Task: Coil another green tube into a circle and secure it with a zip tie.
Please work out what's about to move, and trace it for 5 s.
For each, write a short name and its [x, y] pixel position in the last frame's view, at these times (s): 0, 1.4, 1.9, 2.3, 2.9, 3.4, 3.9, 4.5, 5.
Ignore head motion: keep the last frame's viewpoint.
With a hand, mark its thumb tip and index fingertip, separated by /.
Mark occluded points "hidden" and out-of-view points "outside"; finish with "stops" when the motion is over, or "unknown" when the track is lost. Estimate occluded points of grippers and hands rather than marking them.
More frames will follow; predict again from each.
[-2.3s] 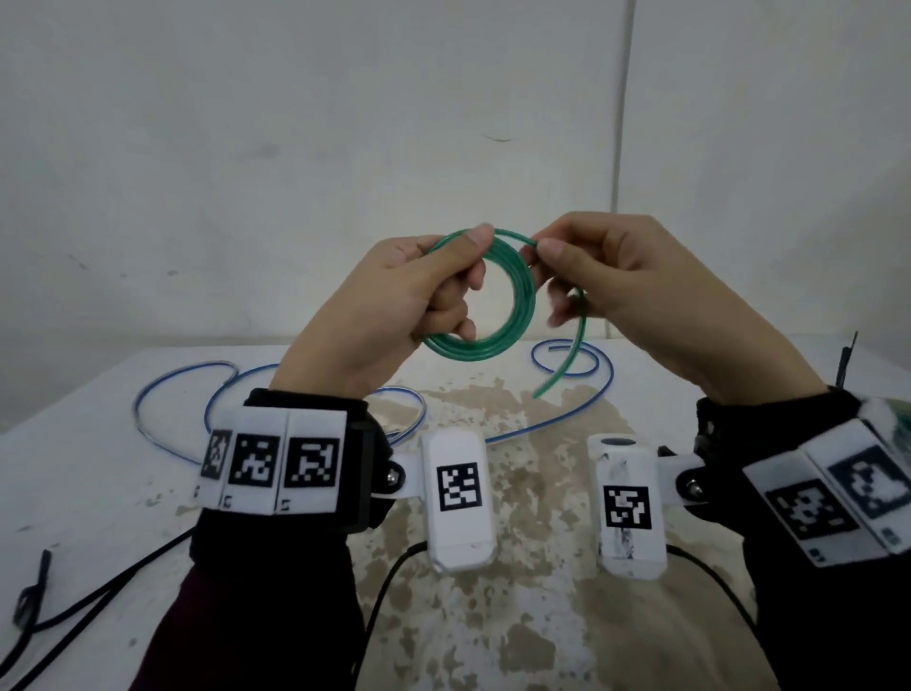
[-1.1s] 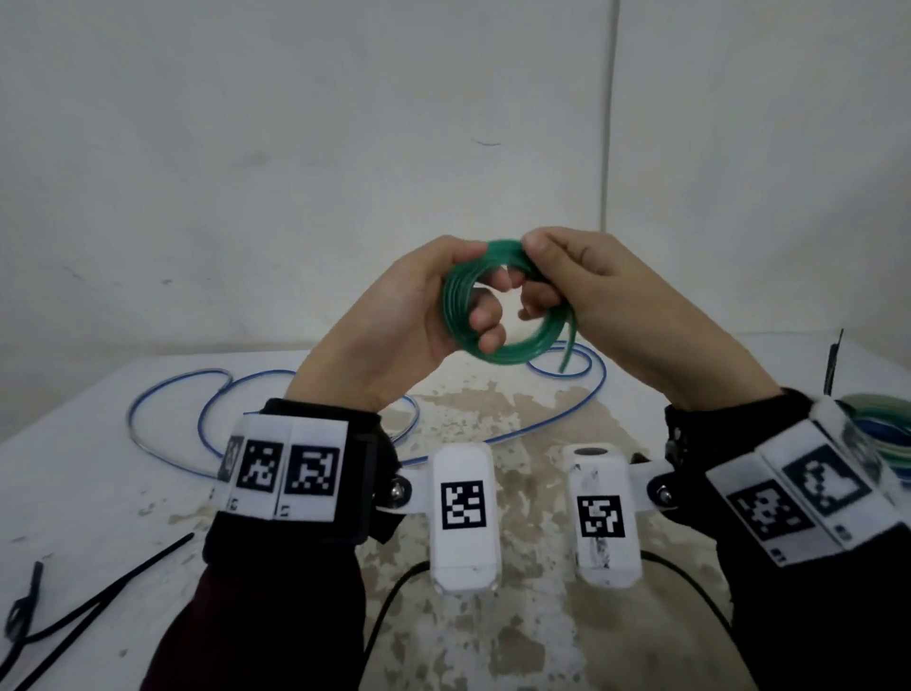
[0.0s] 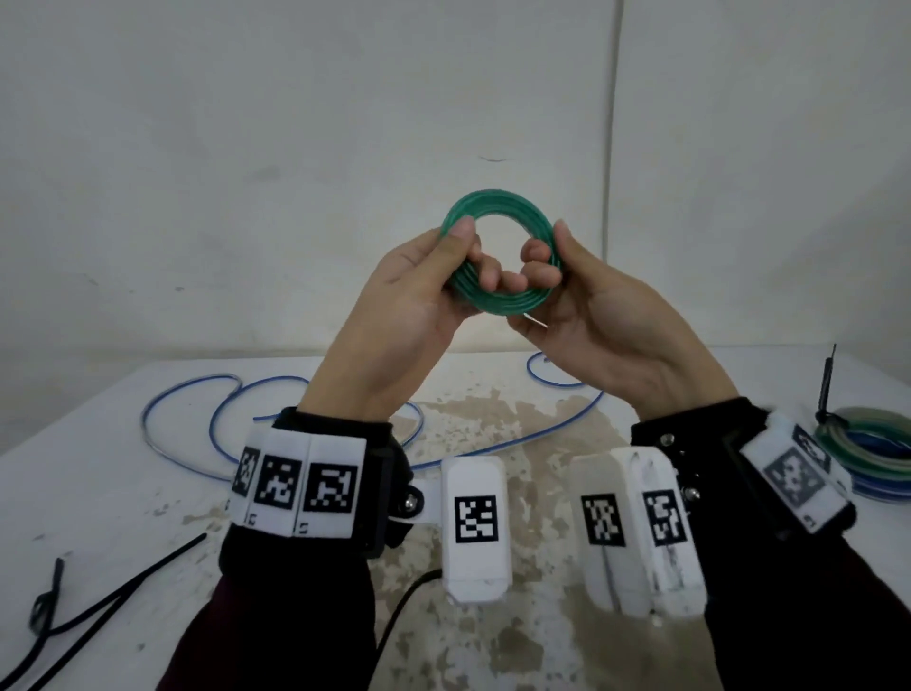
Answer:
green tube: [498, 252] [262, 568] [271, 561] [341, 555] [509, 512] [503, 517] [486, 520] [480, 519] [469, 505]
black zip tie: [97, 608] [134, 525] [102, 524] [257, 460] [505, 502] [490, 512] [465, 483] [490, 467] [488, 470]
left hand: [466, 223]/[483, 263] [95, 528]/[107, 535] [136, 459]/[139, 482] [305, 423]/[285, 403] [485, 433]/[488, 443] [488, 452]/[491, 480] [483, 449]/[477, 474] [476, 445]/[474, 460] [467, 427]/[460, 444]
right hand: [557, 220]/[543, 253] [301, 498]/[280, 553] [309, 486]/[288, 546] [364, 469]/[367, 528] [514, 440]/[529, 496] [508, 442]/[521, 504] [499, 453]/[488, 479] [500, 442]/[492, 475] [508, 437]/[512, 488]

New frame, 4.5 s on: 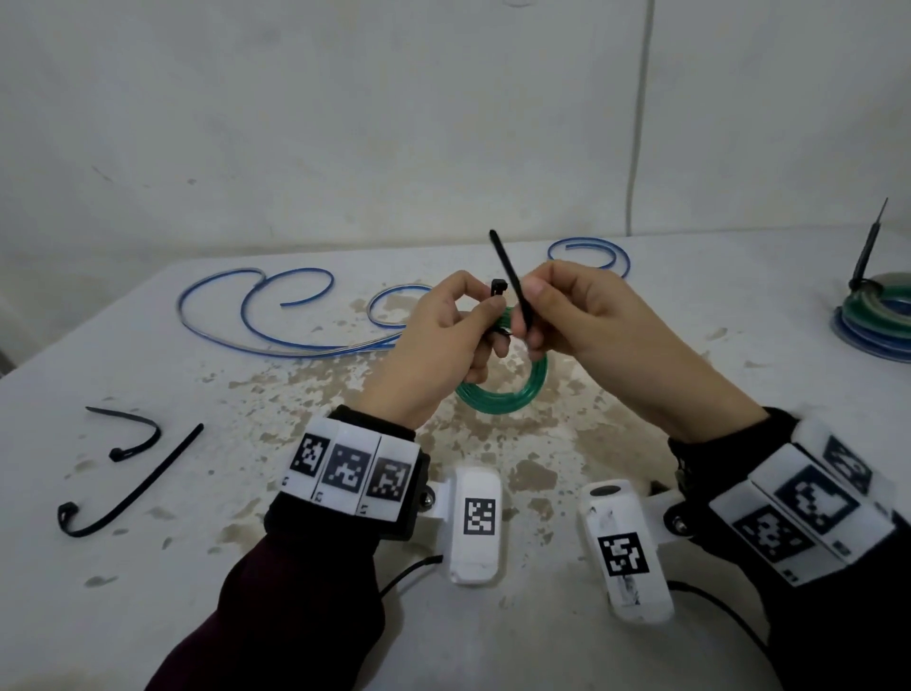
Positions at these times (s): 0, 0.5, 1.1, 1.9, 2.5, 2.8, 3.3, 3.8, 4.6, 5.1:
green tube: [501, 365] [491, 351] [487, 350] [483, 375] [504, 385] [489, 383] [480, 382] [486, 387] [495, 380] [497, 375]
black zip tie: [512, 285] [510, 287] [511, 284] [520, 318] [559, 311] [551, 304] [548, 292] [549, 295] [567, 276] [566, 267]
left hand: [497, 298]/[496, 310] [489, 278]/[482, 293] [489, 275]/[483, 288] [506, 304]/[507, 319] [519, 316]/[531, 347] [508, 313]/[513, 355] [492, 315]/[518, 330] [511, 317]/[521, 340] [514, 307]/[527, 326] [525, 294]/[538, 329]
right hand: [521, 283]/[513, 312] [529, 283]/[533, 327] [529, 283]/[527, 324] [522, 284]/[510, 302] [593, 253]/[599, 259] [570, 260]/[564, 271] [530, 298]/[531, 284] [533, 300]/[533, 288] [550, 276]/[554, 269] [548, 276]/[548, 266]

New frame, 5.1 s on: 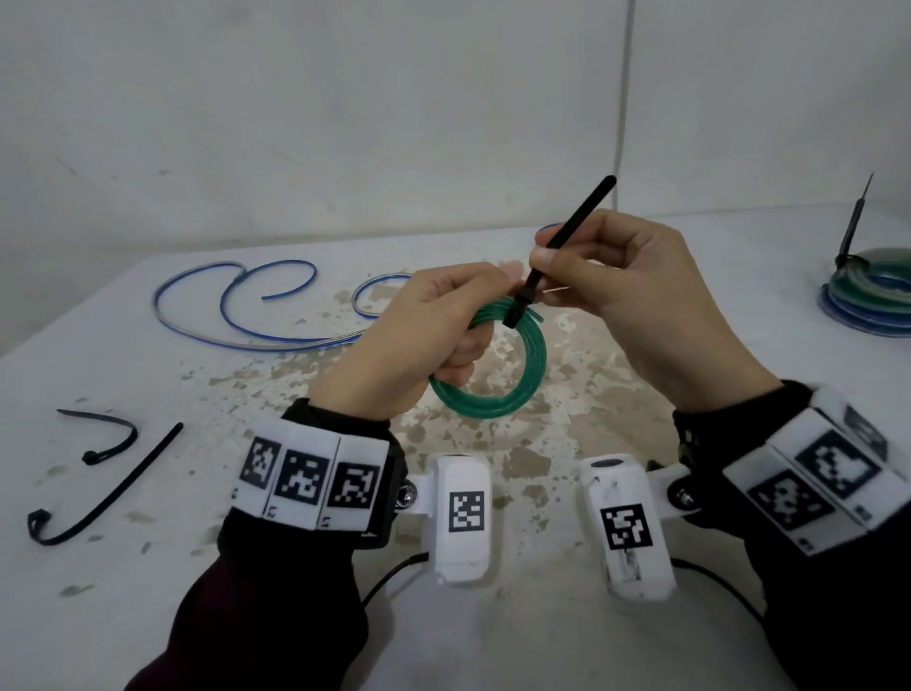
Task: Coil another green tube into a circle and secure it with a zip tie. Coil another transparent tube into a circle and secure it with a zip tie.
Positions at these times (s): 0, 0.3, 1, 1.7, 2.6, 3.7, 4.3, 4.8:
green tube: [487, 359] [487, 366] [531, 321] outside outside outside stops
black zip tie: [555, 245] [562, 252] [632, 191] outside hidden hidden outside hidden
transparent tube: [216, 343] [216, 343] [216, 343] [216, 343] [216, 343] [236, 323] [633, 218] [616, 210]
left hand: [514, 275]/[528, 310] [526, 291]/[537, 315] [558, 234]/[585, 249] [656, 295]/[675, 300] [610, 309]/[634, 312] [398, 259]/[394, 272] [593, 189]/[549, 235] [493, 146]/[493, 172]
right hand: [536, 255]/[537, 245] [529, 262]/[536, 252] [595, 279]/[581, 279] outside outside [554, 288]/[546, 287] [639, 80]/[629, 90] [606, 75]/[580, 94]

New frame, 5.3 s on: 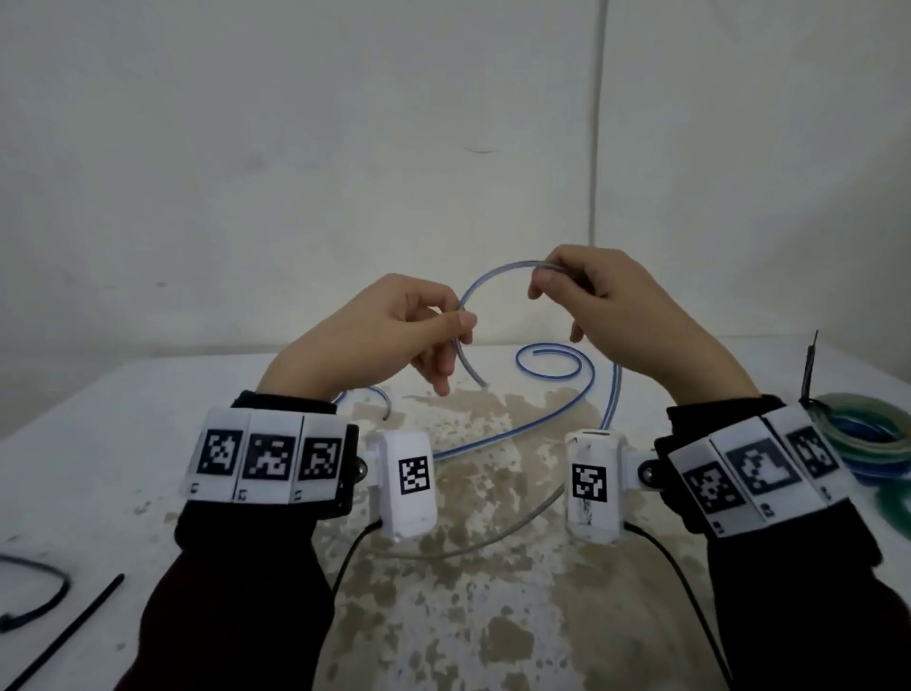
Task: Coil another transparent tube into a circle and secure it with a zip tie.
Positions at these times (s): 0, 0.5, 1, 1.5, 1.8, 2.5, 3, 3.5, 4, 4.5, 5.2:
transparent tube: [612, 399] [547, 324] [543, 314] [512, 334] [493, 290] [500, 320] [506, 348] [498, 313] [503, 301] [518, 306] [502, 309]
left hand: [470, 313]/[460, 343] [475, 249]/[480, 265] [540, 257]/[521, 313] [504, 267]/[503, 309] [446, 232]/[457, 274] [484, 253]/[487, 295] [504, 274]/[500, 312] [469, 244]/[480, 278] [479, 231]/[482, 276] [476, 240]/[476, 284] [471, 230]/[474, 282]
right hand: [540, 264]/[533, 296] [528, 246]/[502, 268] [527, 246]/[514, 280] [512, 260]/[511, 292] [503, 264]/[490, 288] [525, 247]/[522, 289] [518, 271]/[518, 313] [519, 248]/[495, 289] [532, 238]/[510, 274] [519, 245]/[501, 280] [521, 248]/[505, 292]

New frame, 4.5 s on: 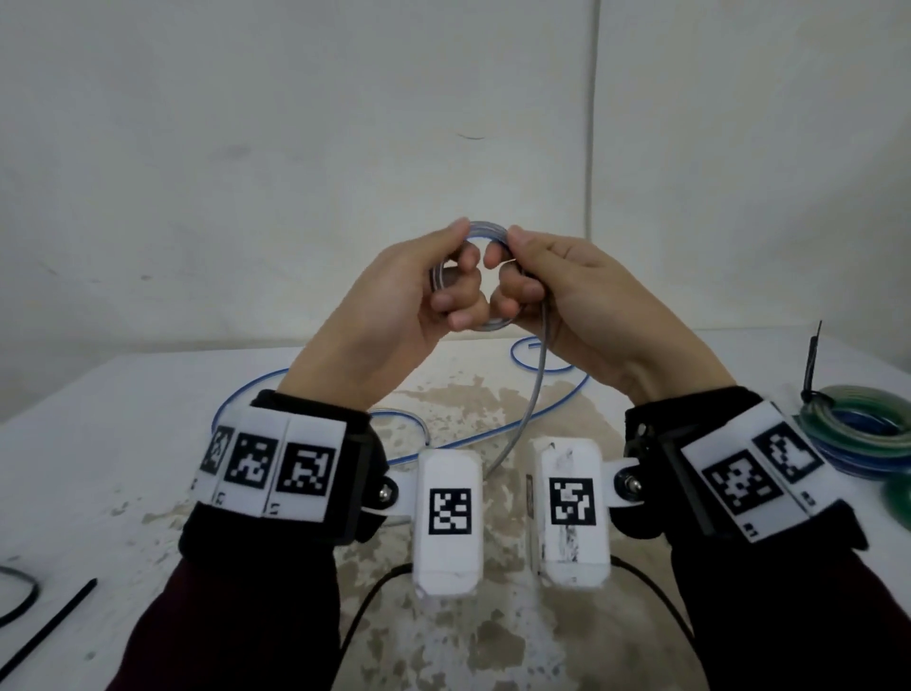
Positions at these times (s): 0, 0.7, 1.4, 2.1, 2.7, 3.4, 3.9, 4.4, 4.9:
transparent tube: [481, 275] [477, 274] [467, 291] [472, 281] [487, 297] [490, 276] [464, 272] [456, 251] [471, 278]
left hand: [462, 224]/[461, 270] [456, 213]/[459, 268] [459, 236]/[461, 283] [456, 211]/[445, 266] [477, 228]/[463, 287] [463, 208]/[478, 256] [450, 207]/[450, 256] [423, 187]/[440, 238] [452, 218]/[462, 263]
right hand: [508, 229]/[488, 267] [510, 232]/[493, 279] [497, 237]/[474, 287] [499, 220]/[480, 276] [508, 230]/[501, 278] [520, 218]/[492, 271] [513, 234]/[479, 272] [507, 221]/[485, 262] [510, 217]/[496, 267]

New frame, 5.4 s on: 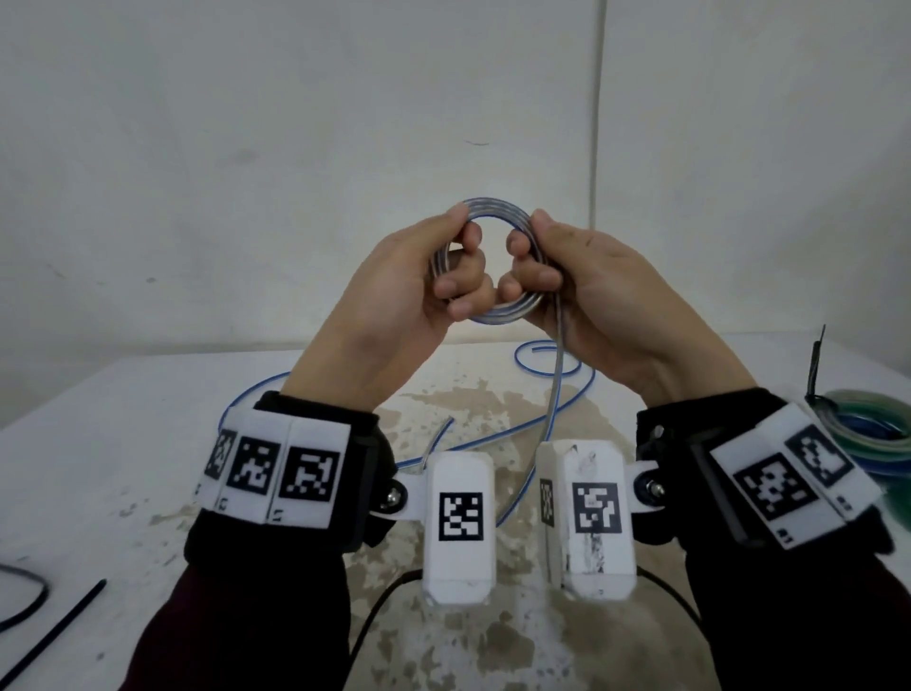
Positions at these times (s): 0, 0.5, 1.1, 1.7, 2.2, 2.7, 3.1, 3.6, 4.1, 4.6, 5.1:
transparent tube: [490, 262] [454, 254] [474, 300] [458, 276] [475, 248] [491, 308] [473, 258] [482, 298] [480, 306] [479, 265] [495, 308]
left hand: [464, 209]/[471, 248] [430, 189]/[436, 241] [457, 246]/[463, 289] [439, 210]/[446, 257] [431, 201]/[445, 245] [481, 253]/[472, 303] [447, 205]/[461, 252] [464, 228]/[458, 281] [475, 240]/[473, 292] [452, 203]/[458, 256] [478, 249]/[485, 289]
right hand: [533, 213]/[514, 250] [504, 227]/[461, 263] [499, 249]/[476, 280] [491, 241]/[462, 271] [522, 220]/[495, 256] [507, 236]/[503, 288] [524, 219]/[490, 258] [509, 231]/[485, 279] [499, 231]/[488, 280] [514, 212]/[500, 261] [512, 235]/[501, 286]

